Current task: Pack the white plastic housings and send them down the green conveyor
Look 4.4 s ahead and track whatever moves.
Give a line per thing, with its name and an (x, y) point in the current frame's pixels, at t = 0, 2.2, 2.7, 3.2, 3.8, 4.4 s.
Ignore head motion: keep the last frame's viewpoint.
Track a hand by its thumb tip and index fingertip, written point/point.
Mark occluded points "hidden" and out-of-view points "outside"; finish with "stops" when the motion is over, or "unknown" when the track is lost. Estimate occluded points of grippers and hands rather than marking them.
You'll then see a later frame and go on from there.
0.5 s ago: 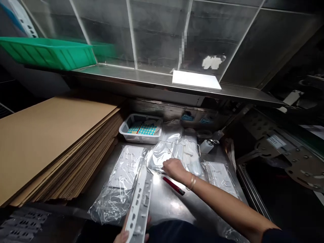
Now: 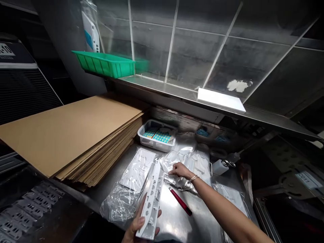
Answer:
white plastic housing: hidden outside outside outside (214, 203) (211, 188)
clear plastic bag: (175, 172) hidden hidden hidden (134, 184) (134, 184)
right hand: (170, 173)/(173, 173) (282, 207)/(270, 194) unknown

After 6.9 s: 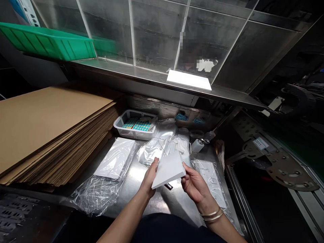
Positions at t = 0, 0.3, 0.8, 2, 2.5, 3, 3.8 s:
white plastic housing: (169, 169) (172, 167) (176, 167) (174, 166) (173, 167) (167, 167) (163, 164)
left hand: (157, 160)/(160, 160) (155, 161)/(157, 155) (147, 160)/(143, 152) (148, 165)/(149, 163) (147, 166)/(149, 165) (162, 184)/(155, 163) (156, 177)/(152, 162)
right hand: (182, 164)/(180, 165) (184, 162)/(184, 162) (187, 165)/(188, 161) (177, 172)/(175, 174) (175, 172)/(172, 172) (169, 169)/(166, 171) (204, 140)/(202, 138)

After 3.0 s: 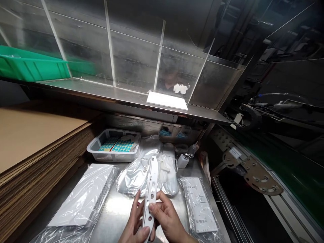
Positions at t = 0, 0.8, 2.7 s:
white plastic housing: (150, 196) (147, 192) (110, 220)
clear plastic bag: hidden (133, 176) (138, 185)
left hand: (144, 223)/(138, 192) (138, 213)/(135, 191) outside/(103, 224)
right hand: (153, 201)/(150, 203) (189, 156)/(187, 154) (131, 185)/(137, 185)

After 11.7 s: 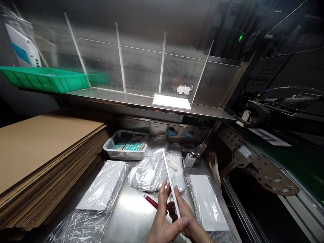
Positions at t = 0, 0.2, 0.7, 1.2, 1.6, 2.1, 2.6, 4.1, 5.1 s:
white plastic housing: (172, 186) (166, 191) (173, 206) (165, 193) (165, 195) (170, 190) (170, 191) hidden (115, 195)
clear plastic bag: (145, 173) (145, 173) (145, 173) (145, 173) (145, 173) (145, 173) (145, 173) hidden (144, 181)
left hand: (183, 214)/(165, 181) (170, 198)/(171, 189) (174, 214)/(177, 204) unknown
right hand: (178, 189)/(164, 194) (176, 198)/(172, 189) (176, 203)/(173, 191) (179, 182)/(173, 184) (178, 180)/(174, 179) (174, 188)/(171, 190) (173, 191)/(170, 192) unknown

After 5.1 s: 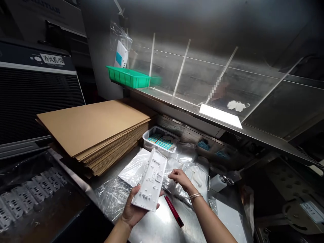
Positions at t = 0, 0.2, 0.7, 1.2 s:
white plastic housing: (151, 179) (162, 172) (168, 188) (157, 183)
clear plastic bag: (175, 179) (178, 180) (172, 177) (183, 179)
left hand: (139, 183)/(151, 180) (153, 174)/(163, 173) (162, 195)/(157, 178) (154, 186)/(156, 177)
right hand: (169, 178)/(172, 178) (170, 179)/(171, 179) (183, 162)/(180, 163) (191, 161)/(187, 164)

